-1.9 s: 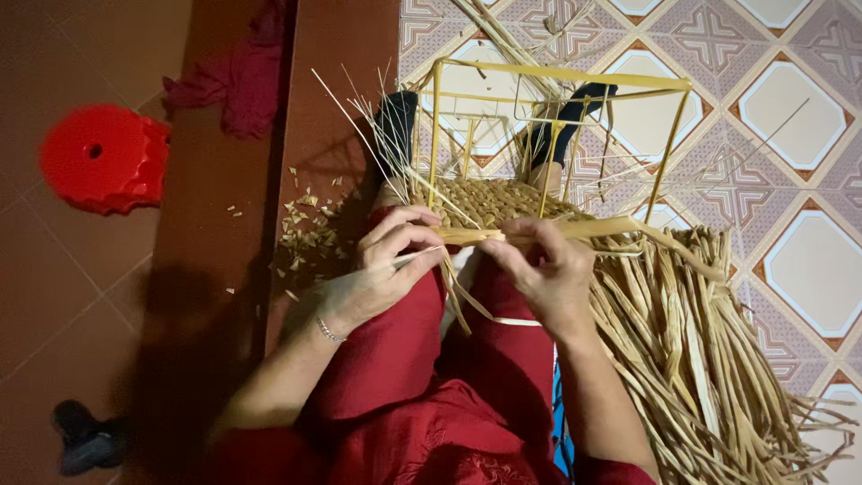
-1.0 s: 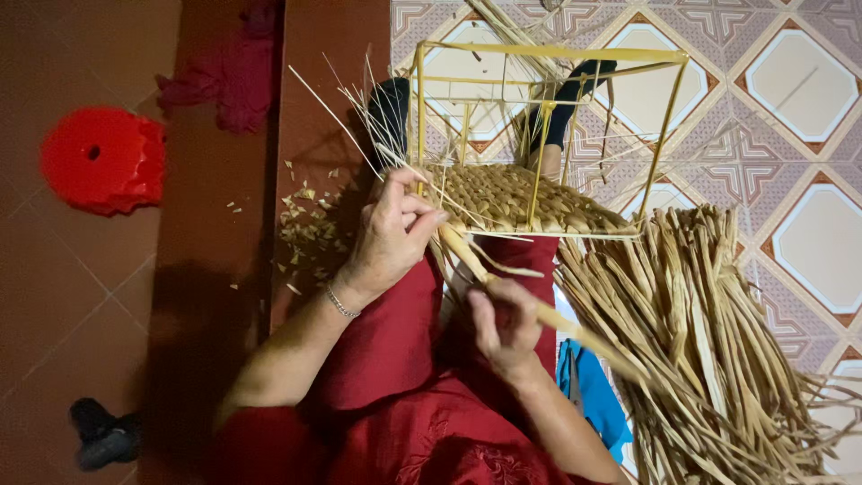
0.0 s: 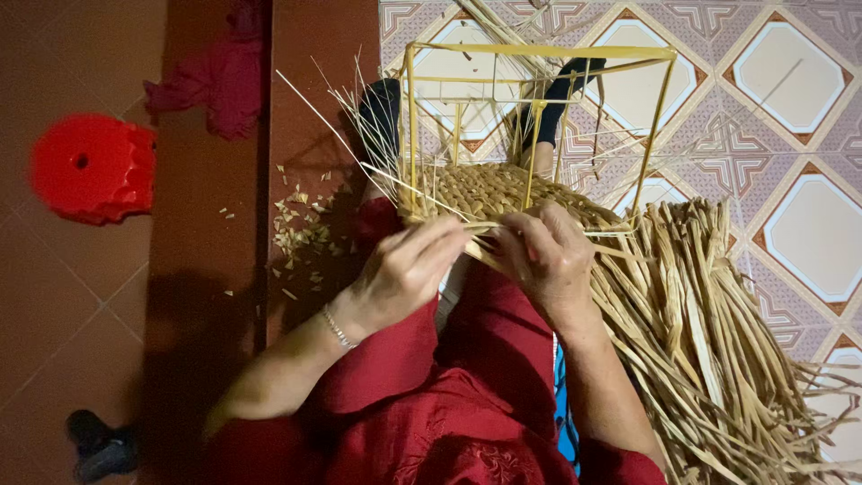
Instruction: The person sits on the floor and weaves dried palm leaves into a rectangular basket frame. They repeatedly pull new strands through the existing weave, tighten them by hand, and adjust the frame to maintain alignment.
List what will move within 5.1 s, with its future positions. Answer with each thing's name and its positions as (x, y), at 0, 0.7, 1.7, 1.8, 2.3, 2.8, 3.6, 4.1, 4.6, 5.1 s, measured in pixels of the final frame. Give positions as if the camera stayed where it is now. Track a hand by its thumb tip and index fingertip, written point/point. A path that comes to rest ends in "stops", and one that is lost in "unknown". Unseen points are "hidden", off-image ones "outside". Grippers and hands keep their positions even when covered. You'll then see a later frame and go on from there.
wide tapered dried leaf strand: (488, 259) (471, 250) (470, 250) (468, 247) (470, 254) (473, 253) (508, 277) (462, 243) (478, 262) (482, 261)
left hand: (460, 246)/(467, 232) (450, 242)/(464, 212) (449, 231)/(445, 231) (452, 216)/(442, 218) (452, 217)/(452, 216) (453, 226)/(456, 221) (454, 225)/(460, 215) (450, 218)/(463, 208) (454, 218)/(438, 170) (461, 219)/(465, 223)
right hand: (498, 228)/(507, 216) (472, 249)/(474, 219) (474, 228)/(498, 227) (479, 233)/(499, 241) (489, 231)/(498, 220) (490, 258)/(501, 232) (533, 172)/(533, 162) (475, 229)/(488, 209) (498, 224)/(501, 225) (489, 276)/(500, 271)

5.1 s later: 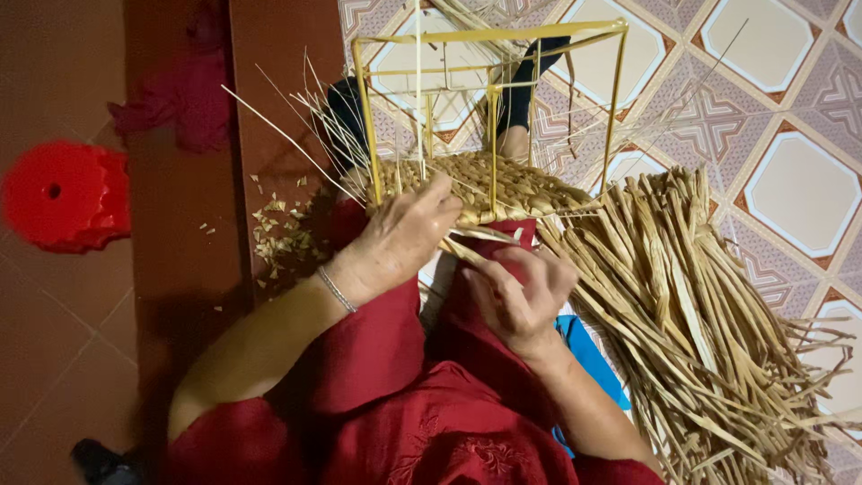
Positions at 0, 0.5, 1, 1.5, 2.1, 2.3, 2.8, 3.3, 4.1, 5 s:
yellow wire basket frame with woven panel: (480, 139) (489, 140) (494, 138) (502, 133) (479, 136) (487, 130) (480, 134) (483, 135) stops
wide tapered dried leaf strand: (466, 253) (464, 260) (505, 269) (499, 247) (492, 260) (492, 244) (493, 248) (488, 255) stops
long bent dried leaf strand: hidden hidden hidden hidden hidden hidden hidden (597, 251) (561, 347) (637, 253)
left hand: (441, 213)/(445, 217) (450, 223)/(455, 213) (441, 218)/(446, 173) (419, 215)/(415, 194) (425, 221)/(425, 211) (423, 213)/(419, 205) (402, 208)/(401, 203) (406, 218)/(404, 207) (548, 314)/(566, 298) (439, 260)/(437, 255)
right hand: (473, 267)/(483, 262) (500, 275)/(503, 272) (601, 274)/(608, 267) (594, 261)/(602, 259) (612, 243)/(614, 241) (621, 254)/(625, 254) (549, 257)/(561, 256) (626, 232)/(627, 234) (570, 457)/(561, 456) (652, 262)/(647, 250)

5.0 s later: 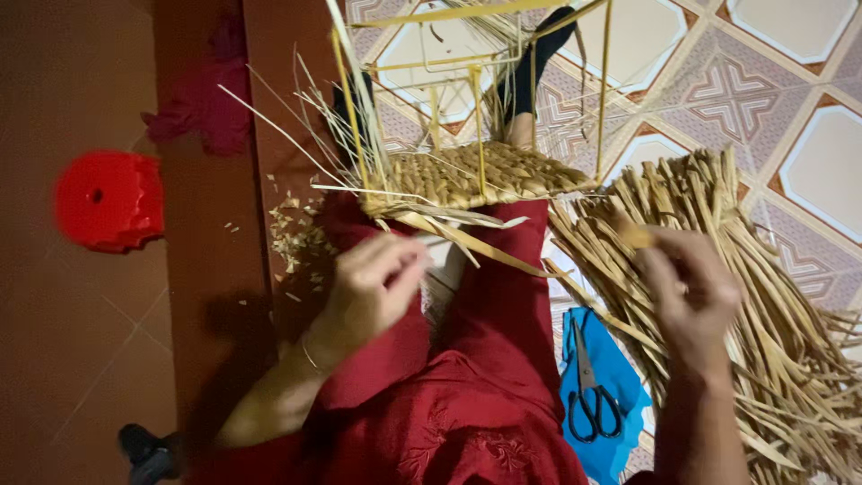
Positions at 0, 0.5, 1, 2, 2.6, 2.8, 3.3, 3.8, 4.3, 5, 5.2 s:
yellow wire basket frame with woven panel: (471, 128) (456, 134) (459, 127) (452, 126) (460, 124) (463, 126) (455, 125) (453, 126) (452, 130) (461, 125) (464, 126)
wide tapered dried leaf strand: (482, 248) (438, 237) hidden hidden hidden hidden hidden hidden hidden hidden hidden
long bent dried leaf strand: (636, 238) (569, 290) (543, 285) (529, 203) (490, 216) (478, 220) (467, 214) (583, 216) (456, 211) (582, 223) (466, 216)
left hand: (428, 255)/(426, 250) (411, 228)/(403, 225) (405, 239)/(400, 235) (404, 201)/(395, 193) (426, 202)/(432, 192) (427, 207)/(433, 200) (422, 207)/(441, 193) (426, 220)/(443, 209) (452, 235)/(436, 220) (445, 210)/(432, 208) (447, 190)/(441, 181)
right hand: (652, 248)/(646, 235) (458, 244)/(461, 238) (422, 227)/(436, 224) (430, 200)/(427, 192) (469, 202)/(471, 193) (461, 262)/(474, 247) (478, 263)/(458, 225) (469, 217)/(463, 194) (473, 211)/(468, 204) (465, 205)/(501, 215) (475, 218)/(489, 222)

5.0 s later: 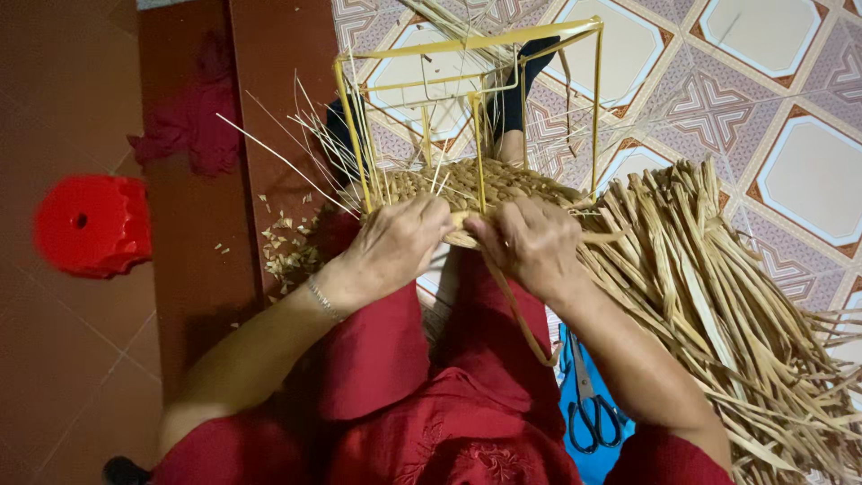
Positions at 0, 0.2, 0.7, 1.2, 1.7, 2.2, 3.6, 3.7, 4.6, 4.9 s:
yellow wire basket frame with woven panel: (467, 141) (470, 143) (468, 138) (470, 142) (465, 142) (458, 149) (460, 163) (462, 165) (459, 155) (461, 153)
long bent dried leaf strand: (586, 237) (471, 230) (520, 226) (619, 248) (623, 244) (631, 259) (539, 154) (530, 167) (440, 239) (399, 208)
left hand: (451, 223)/(439, 221) (453, 204)/(448, 195) (448, 198)/(457, 172) (450, 204)/(459, 170) (475, 230)/(469, 205) (458, 214)/(462, 204) (462, 191)/(453, 189) (462, 195)/(459, 198) (466, 243)/(457, 200) (456, 236)/(462, 220)
right hand: (471, 219)/(506, 229) (481, 231)/(494, 235) (468, 273)/(489, 240) (513, 221)/(501, 207) (498, 206)/(512, 200) (527, 184)/(525, 164) (482, 213)/(475, 200) (472, 207)/(460, 190) (498, 188)/(490, 168) (518, 232)/(512, 191)

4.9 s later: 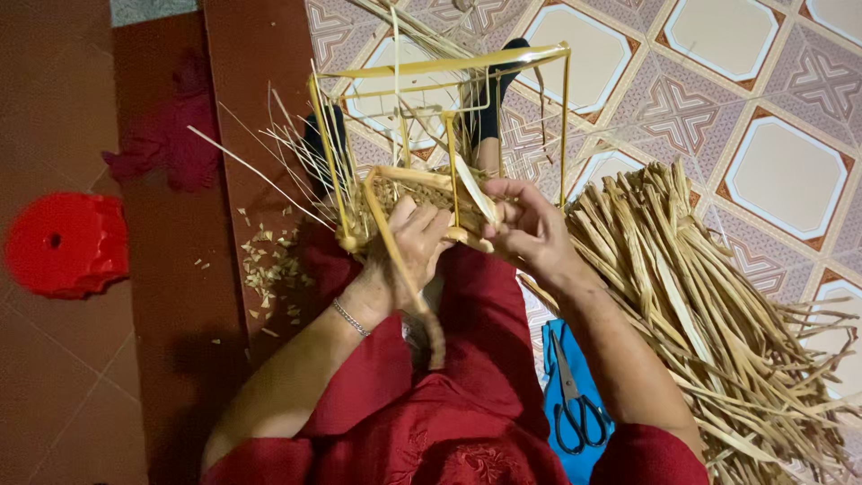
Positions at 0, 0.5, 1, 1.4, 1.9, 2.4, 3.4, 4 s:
yellow wire basket frame with woven panel: (440, 159) (411, 140) (417, 172) (419, 168) (423, 171) stops
long bent dried leaf strand: (381, 216) (456, 169) (439, 204) (439, 201) (529, 319) (590, 320) (460, 383) (465, 385)
left hand: (439, 241)/(445, 225) (415, 216)/(422, 203) (407, 251)/(410, 240) (398, 248)/(411, 232) (413, 248)/(421, 231) (417, 244)/(423, 238) (431, 243)/(441, 225) (441, 250)/(442, 240)
right hand: (499, 235)/(492, 195) (524, 229)/(510, 230) (473, 272)/(458, 276) (496, 280)/(479, 286) (569, 346)/(559, 335) (579, 312)/(560, 284) (483, 264)/(466, 267) (456, 260)/(461, 270)

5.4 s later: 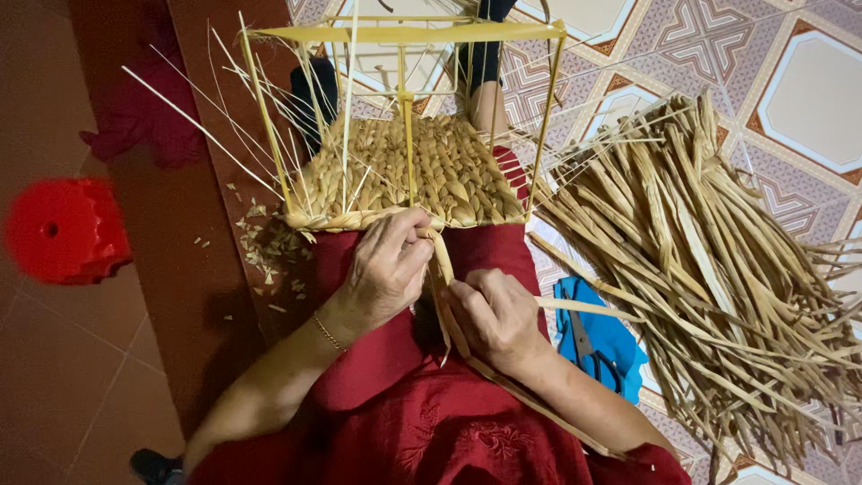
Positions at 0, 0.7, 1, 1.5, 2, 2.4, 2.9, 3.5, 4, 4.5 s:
yellow wire basket frame with woven panel: (404, 139) (400, 134) (408, 137) (411, 140) (412, 135) (391, 143) (404, 128) (449, 117) (456, 105) (427, 102)
long bent dried leaf strand: (478, 366) (496, 342) (487, 332) (481, 333) (484, 334) (473, 323) (488, 313) (521, 290) (527, 284) (513, 267)
left hand: (424, 245)/(420, 247) (427, 247)/(424, 249) (431, 268)/(427, 261) (431, 256)/(429, 253) (431, 255)/(429, 252) (423, 229)/(421, 234) (429, 216)/(432, 208) (441, 188)/(449, 183) (441, 184)/(446, 179) (440, 206)/(445, 197)
right hand: (446, 296)/(456, 287) (467, 226)/(475, 216) (436, 220)/(429, 206) (435, 220)/(435, 212) (436, 218)/(435, 213) (482, 211)/(479, 209) (552, 216)/(549, 210) (566, 271)/(565, 267) (609, 222)/(628, 198) (540, 148)/(539, 144)

